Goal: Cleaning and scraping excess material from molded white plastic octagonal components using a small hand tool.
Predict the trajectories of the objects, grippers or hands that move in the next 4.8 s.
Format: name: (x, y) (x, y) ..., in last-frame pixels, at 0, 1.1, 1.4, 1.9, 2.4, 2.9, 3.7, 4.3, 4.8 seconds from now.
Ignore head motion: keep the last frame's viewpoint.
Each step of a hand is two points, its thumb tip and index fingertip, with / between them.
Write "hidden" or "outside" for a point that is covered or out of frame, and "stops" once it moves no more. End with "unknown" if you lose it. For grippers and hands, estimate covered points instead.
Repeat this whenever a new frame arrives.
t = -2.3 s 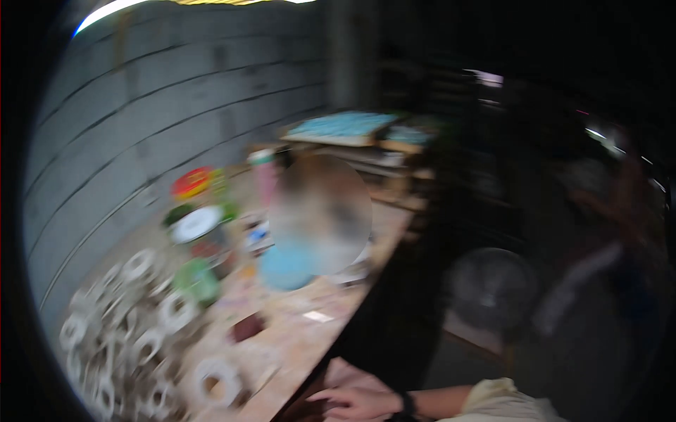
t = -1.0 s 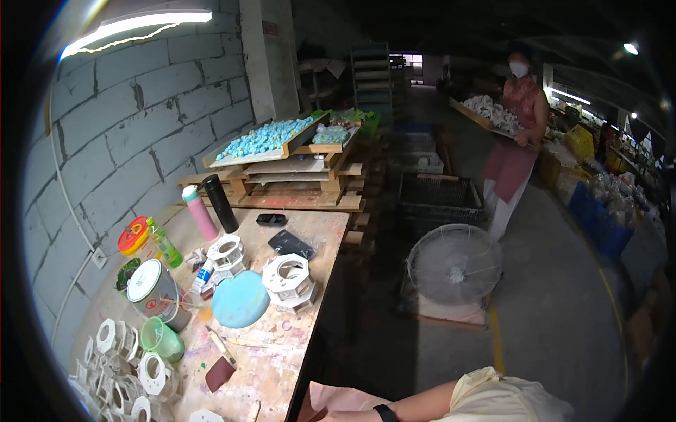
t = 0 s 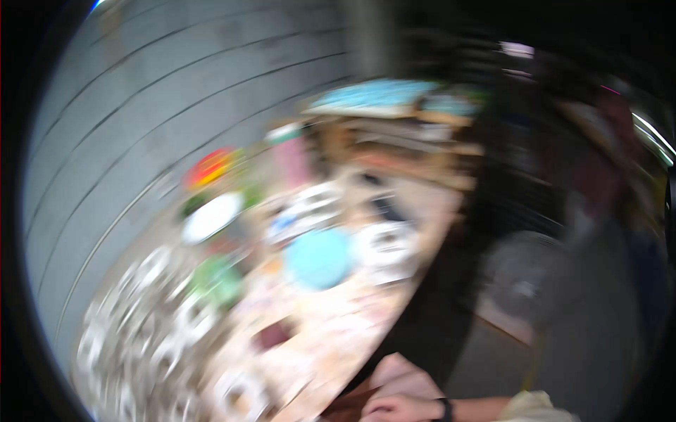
right hand: (376, 414)/(371, 413) outside outside outside (402, 413)/(396, 410) (403, 408)/(397, 403) (402, 411)/(395, 406) (394, 414)/(387, 411) (392, 409)/(384, 404)

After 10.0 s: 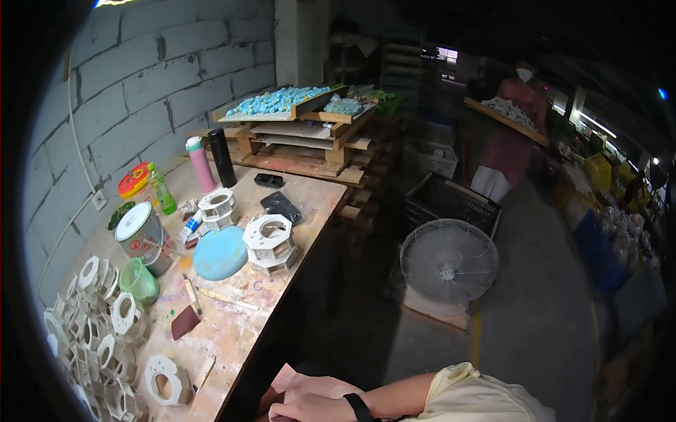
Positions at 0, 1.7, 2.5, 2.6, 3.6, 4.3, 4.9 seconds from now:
white octagonal molded housing: hidden outside outside outside (234, 401) (234, 404) (228, 402)
small folded maroon sandpaper: hidden hidden (292, 405) (291, 405) (268, 382) (231, 396) (224, 415)
left hand: outside outside outside outside (256, 419)/(230, 404) (260, 420)/(233, 409) (260, 419)/(233, 415)
right hand: outside/(279, 421) (302, 384)/(299, 385) (288, 410)/(283, 410) (288, 412)/(284, 413) (270, 386)/(257, 375) (233, 405)/(223, 397) (228, 417)/(216, 406)

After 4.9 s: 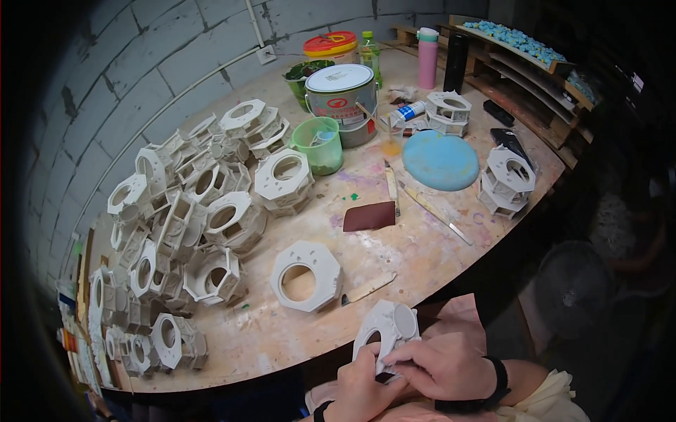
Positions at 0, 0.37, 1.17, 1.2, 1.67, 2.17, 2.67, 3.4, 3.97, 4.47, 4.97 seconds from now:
white octagonal molded housing: (386, 333) (385, 335) (355, 329) (357, 329) (366, 329) (382, 337) (380, 342) (384, 342) (389, 342) (381, 345) (305, 361)
small folded maroon sandpaper: (399, 362) (407, 346) hidden hidden hidden (405, 367) (417, 356) (412, 361) (420, 359) (438, 326) (455, 330)
left hand: (413, 366)/(384, 351) (408, 365)/(383, 350) (390, 362)/(357, 340) (396, 364)/(361, 340) (403, 370)/(365, 342) (402, 375)/(376, 351) (406, 379)/(382, 355) (407, 377)/(385, 351) (408, 379)/(385, 355) (401, 379)/(378, 354) (314, 401)/(307, 378)
right hand: (399, 363)/(398, 349) (401, 360)/(397, 347) (427, 342)/(426, 330) (424, 344)/(425, 334) (423, 372)/(425, 363) (401, 375)/(401, 357) (411, 362)/(410, 350) (407, 365)/(407, 354) (413, 359)/(418, 349) (430, 329)/(433, 316) (449, 334)/(447, 311)

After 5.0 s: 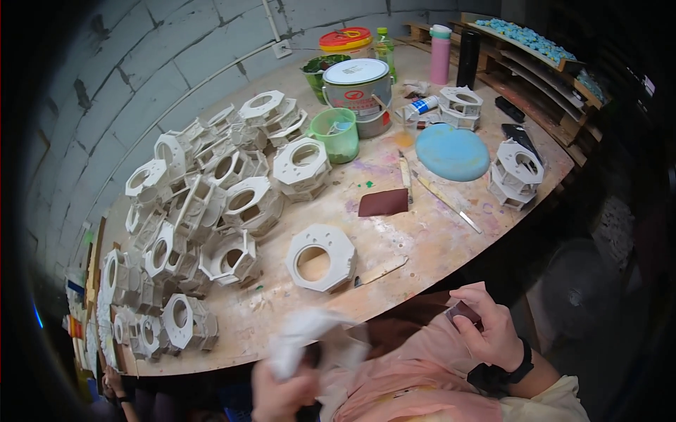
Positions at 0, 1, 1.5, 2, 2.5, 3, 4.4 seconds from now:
white octagonal molded housing: (315, 340) (406, 358) (406, 361) (404, 356) (422, 351) (430, 346) (427, 208)
small folded maroon sandpaper: (463, 313) (445, 333) (445, 336) (457, 333) (470, 336) (472, 330) (490, 319)
left hand: (321, 380)/(316, 358) (403, 390)/(393, 352) (404, 391)/(396, 352) (396, 385)/(393, 346) (406, 379)/(406, 339) (413, 381)/(411, 340) (357, 290)/(331, 256)
right hand: (457, 317)/(456, 293) (429, 337)/(439, 329) (432, 339)/(441, 331) (433, 349)/(450, 329) (447, 351)/(457, 330) (451, 347)/(461, 325) (482, 321)/(484, 316)

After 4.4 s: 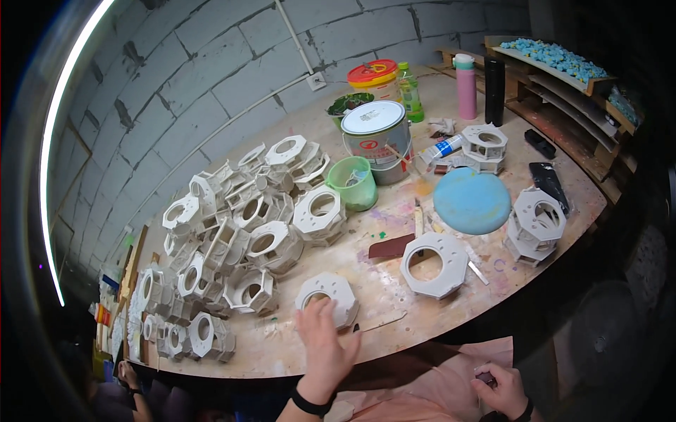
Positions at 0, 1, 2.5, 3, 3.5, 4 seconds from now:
white octagonal molded housing: (327, 298) (323, 352) (357, 383) (362, 389) (371, 390) (382, 402)
small folded maroon sandpaper: (485, 378) (399, 378) (415, 380) (390, 389) (423, 354) (424, 384)
left hand: (358, 334)/(335, 303) (325, 388)/(322, 379) (313, 379)/(348, 380) (359, 402)/(366, 387) (360, 409)/(366, 389) (362, 416)/(377, 390)
right hand: (476, 379)/(480, 373) (386, 388)/(392, 376) (397, 387)/(404, 377) (380, 396)/(383, 372) (419, 369)/(417, 356) (408, 417)/(421, 395)

